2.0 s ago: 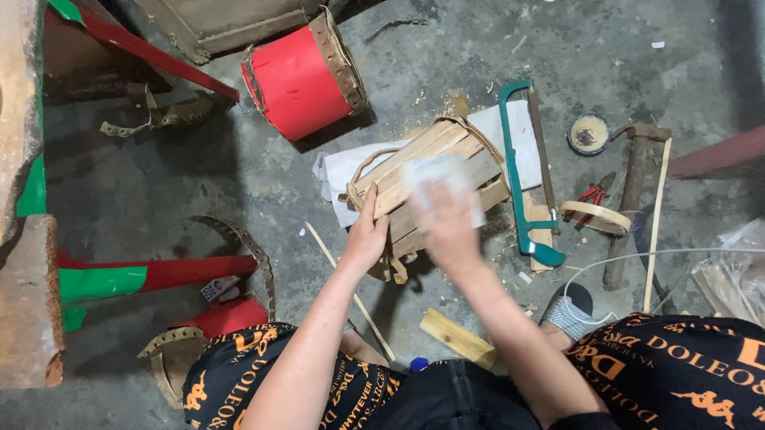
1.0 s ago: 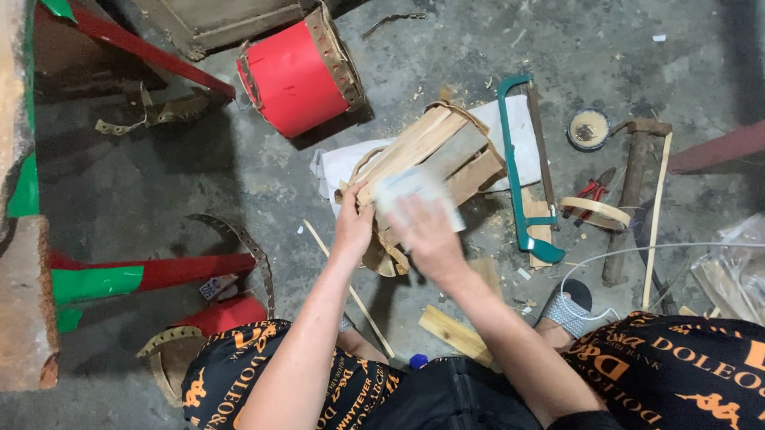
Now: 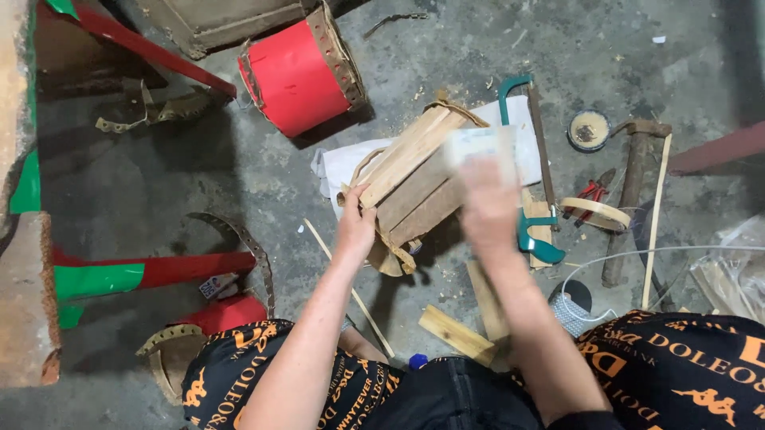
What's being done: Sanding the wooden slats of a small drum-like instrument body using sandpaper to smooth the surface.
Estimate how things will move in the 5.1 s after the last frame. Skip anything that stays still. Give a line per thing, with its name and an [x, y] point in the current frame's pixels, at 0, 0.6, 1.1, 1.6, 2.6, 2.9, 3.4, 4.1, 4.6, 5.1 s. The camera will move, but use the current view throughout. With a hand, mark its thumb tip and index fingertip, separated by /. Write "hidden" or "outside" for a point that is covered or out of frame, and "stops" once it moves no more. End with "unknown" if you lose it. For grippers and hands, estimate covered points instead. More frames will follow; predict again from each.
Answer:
wooden slatted drum body: [416, 183] [424, 185] [432, 189] [434, 188] [418, 179] [421, 179] [415, 182] [424, 201] [437, 212] [437, 216]
sandpaper sheet: [480, 156] [472, 167] [459, 175] [518, 138] [471, 158] [499, 148] [483, 183] [490, 177] [478, 181] [476, 176]
left hand: [373, 209]/[369, 185] [385, 214]/[383, 189] [389, 217]/[391, 192] [381, 213]/[385, 187] [361, 205]/[358, 180] [360, 204]/[356, 181] [360, 212]/[355, 184] [355, 205]/[345, 182] [430, 235]/[381, 198] [407, 233]/[387, 196]
right hand: [475, 181]/[471, 152] [459, 197]/[441, 172] [451, 207]/[430, 179] [529, 171]/[531, 136] [474, 193]/[455, 169] [513, 170]/[507, 148] [469, 190]/[473, 171] [485, 186]/[494, 173] [477, 193]/[483, 178] [478, 187]/[483, 169]

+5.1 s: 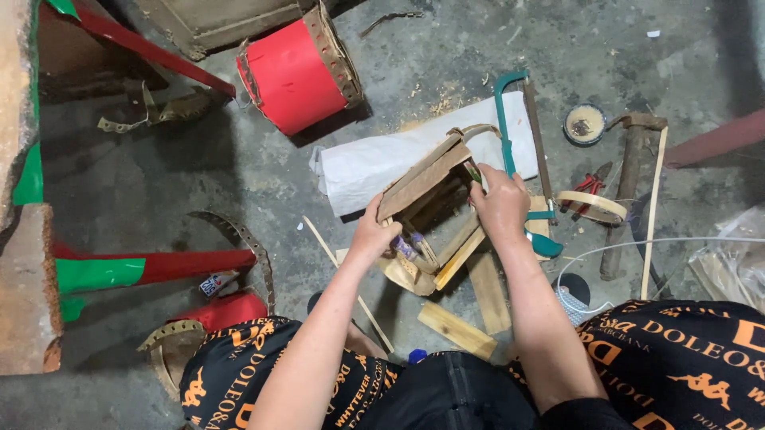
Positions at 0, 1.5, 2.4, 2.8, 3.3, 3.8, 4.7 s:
wooden slatted drum body: [435, 213] [432, 234] [426, 239] [422, 237] [439, 228] [437, 229] [420, 146]
sandpaper sheet: [473, 172] [491, 172] [456, 195] [457, 196] [483, 196] [482, 198] hidden
left hand: [406, 230]/[385, 194] [389, 237]/[370, 212] [385, 237]/[368, 215] [388, 236]/[364, 215] [429, 277]/[411, 232] [421, 285]/[413, 256] [400, 202]/[377, 194]
right hand: [476, 184]/[481, 165] [487, 179]/[477, 161] [466, 210]/[467, 202] [464, 218]/[466, 205] [482, 216]/[488, 204] [483, 216]/[489, 205] [479, 117]/[474, 112]

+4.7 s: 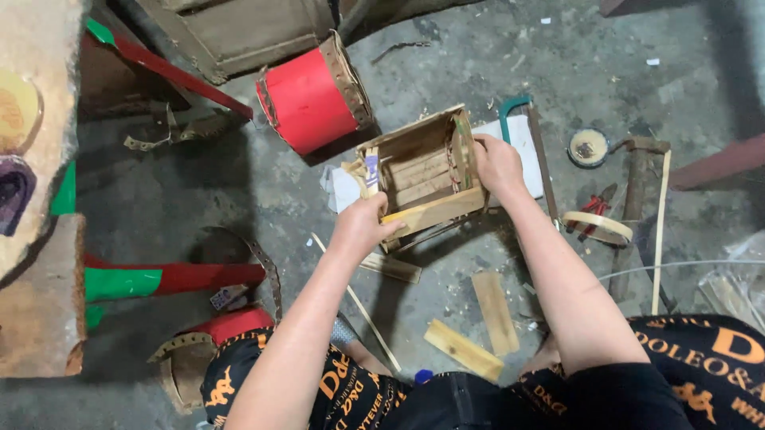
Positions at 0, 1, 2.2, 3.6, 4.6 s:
wooden slatted drum body: [421, 173] [403, 175] [409, 205] [398, 193] [396, 197]
sandpaper sheet: hidden [437, 172] [480, 188] [441, 192] [441, 191]
left hand: [402, 226]/[379, 218] [380, 204]/[370, 209] [356, 202]/[352, 207] [386, 235]/[378, 215] [386, 237]/[378, 215]
right hand: [477, 145]/[473, 140] [424, 193]/[418, 181] [470, 198]/[471, 177] [440, 216]/[419, 192] [444, 210]/[419, 191]

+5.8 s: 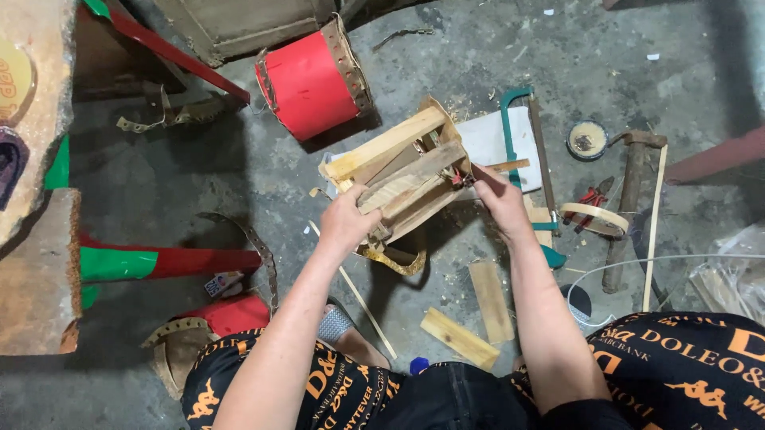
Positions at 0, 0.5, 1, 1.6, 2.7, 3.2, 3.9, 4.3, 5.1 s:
wooden slatted drum body: [404, 174] [420, 180] [418, 200] [422, 198] [406, 204] [410, 200] [408, 199] [405, 195] [406, 192]
sandpaper sheet: [488, 177] [488, 174] hidden hidden [447, 173] [435, 186] [456, 182] [449, 187] [457, 189]
left hand: [380, 214]/[373, 196] [376, 214]/[376, 194] [378, 203]/[360, 172] [403, 230]/[396, 217] [367, 201]/[373, 202] [364, 202]/[366, 209] [358, 198]/[362, 202] [354, 198]/[358, 200] [351, 196]/[354, 198]
right hand: [472, 182]/[474, 168] [480, 182]/[492, 159] [475, 178]/[482, 163] [473, 169]/[478, 154] [442, 209]/[428, 169] [439, 210]/[418, 188] [456, 209]/[437, 185] [444, 210]/[430, 192] [451, 211]/[438, 192]

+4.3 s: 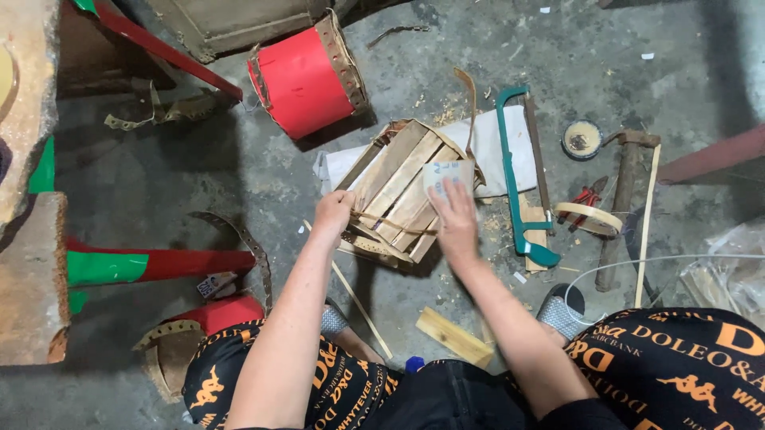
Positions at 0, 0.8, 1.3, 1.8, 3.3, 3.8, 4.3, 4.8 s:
wooden slatted drum body: [404, 192] [404, 189] [398, 186] [395, 184] [424, 202] stops
sandpaper sheet: [448, 184] [456, 186] [442, 196] [400, 215] hidden hidden [482, 155] [503, 135]
left hand: [352, 195]/[356, 197] [349, 192]/[353, 195] [335, 191]/[339, 193] [337, 193]/[341, 197] [359, 210]/[364, 193] [374, 237]/[352, 199] [397, 248]/[353, 212] [379, 230]/[347, 203]
right hand: [443, 207]/[429, 189] [450, 208]/[437, 189] [434, 218]/[423, 201] [409, 236]/[395, 222] [476, 160]/[478, 166] [479, 154]/[479, 161] [473, 151]/[475, 160] [515, 155]/[510, 137]

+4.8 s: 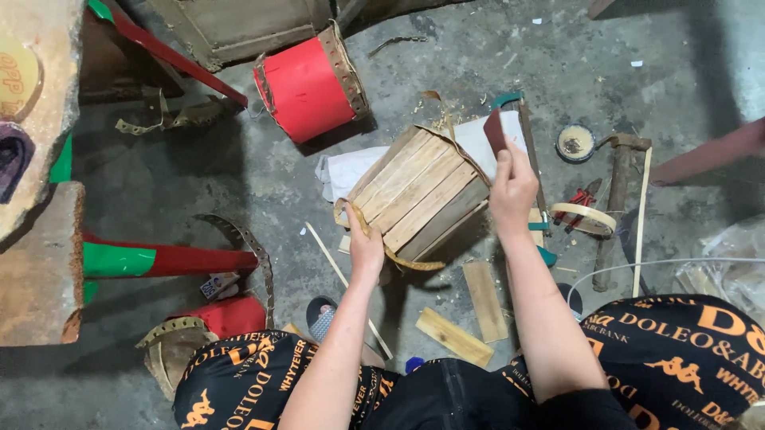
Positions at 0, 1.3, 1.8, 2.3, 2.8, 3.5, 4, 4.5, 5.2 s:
wooden slatted drum body: [421, 197] [414, 190] [411, 187] [417, 178] [409, 178] [409, 174] [407, 174] [409, 176] [414, 179]
sandpaper sheet: [495, 134] [453, 177] [461, 179] [437, 183] [468, 167] [432, 187] [456, 168] [462, 170] [426, 196]
left hand: [377, 228]/[346, 202] [371, 220]/[345, 191] [367, 215]/[334, 192] [407, 230]/[360, 187] [389, 215]/[356, 176] [374, 205]/[350, 174] [378, 207]/[353, 175] [379, 213]/[373, 187] [380, 216]/[378, 191]
right hand: [506, 152]/[501, 136] [453, 205]/[433, 189] [456, 211]/[438, 185] [434, 212]/[417, 190] [462, 197]/[448, 172] [434, 211]/[415, 198] [456, 198]/[444, 174] [467, 191]/[447, 170] [421, 220]/[400, 202]

